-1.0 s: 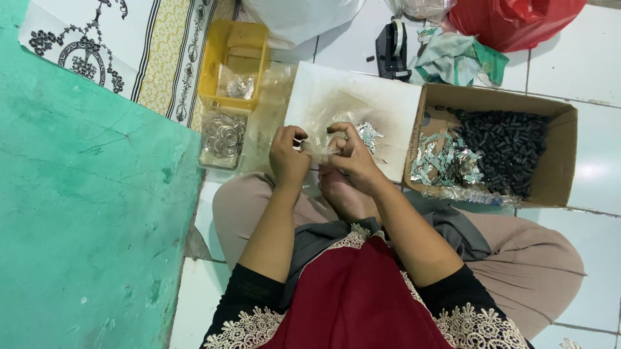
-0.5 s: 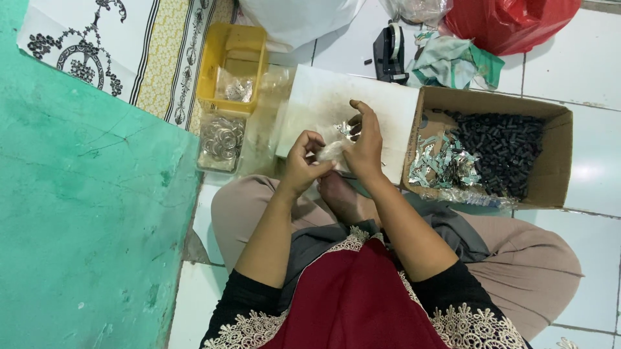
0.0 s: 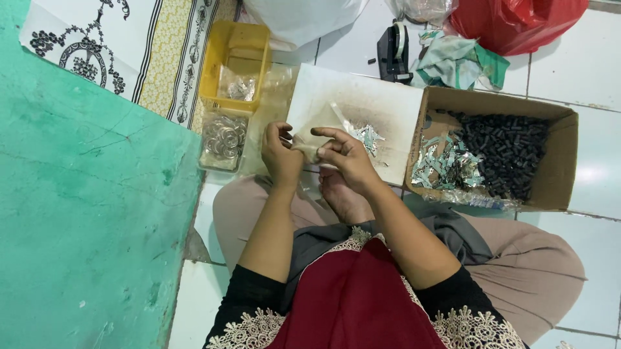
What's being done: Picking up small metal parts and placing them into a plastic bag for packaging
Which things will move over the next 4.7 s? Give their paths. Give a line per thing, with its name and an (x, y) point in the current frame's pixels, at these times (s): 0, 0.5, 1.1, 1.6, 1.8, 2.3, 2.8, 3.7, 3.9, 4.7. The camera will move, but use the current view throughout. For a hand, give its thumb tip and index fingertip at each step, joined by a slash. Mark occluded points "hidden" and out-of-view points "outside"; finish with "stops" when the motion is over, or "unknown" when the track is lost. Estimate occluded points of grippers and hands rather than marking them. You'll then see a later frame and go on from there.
small clear plastic bag: (310, 142) (328, 149) (301, 137) (322, 140) (324, 139) (313, 131) (323, 133) (323, 139) (319, 140) (308, 128)
small flat metal parts: hidden hidden hidden hidden hidden hidden (373, 138) (341, 123) (327, 128) (307, 123)
left hand: (292, 144)/(287, 130) (335, 158)/(321, 154) (289, 143)/(289, 142) (313, 146)/(311, 141) (315, 145)/(316, 137) (306, 139)/(309, 127) (318, 140)/(318, 127) (325, 141)/(324, 125) (319, 141)/(320, 123) (300, 136)/(298, 116)
right hand: (318, 153)/(316, 129) (335, 147)/(347, 104) (335, 145)/(338, 131) (355, 144)/(372, 131) (359, 140)/(368, 132) (356, 153)/(370, 132) (366, 143)/(371, 135) (340, 125)/(345, 118) (328, 133)/(333, 125) (347, 136)/(342, 128)

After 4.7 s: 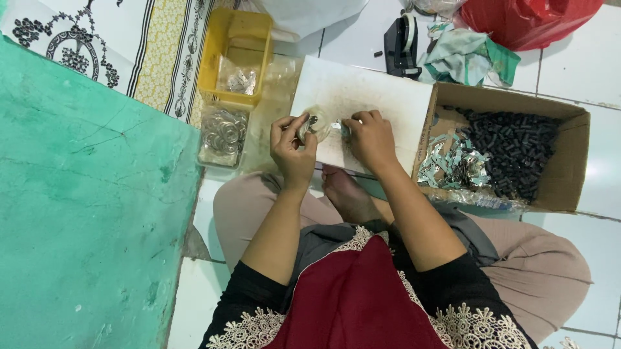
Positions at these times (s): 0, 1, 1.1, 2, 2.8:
small clear plastic bag: (313, 126) (328, 133) (327, 132) (323, 130) (324, 136)
small flat metal parts: hidden (354, 122) (356, 111) (332, 121) (326, 126)
left hand: (306, 134)/(304, 114) (319, 138)/(322, 119) (320, 137)/(322, 118) (320, 133)/(315, 114) (322, 136)/(324, 114)
right hand: (353, 133)/(347, 125) (358, 126)/(353, 117) (358, 120)/(356, 109) (339, 123)/(345, 116) (330, 124)/(330, 121)

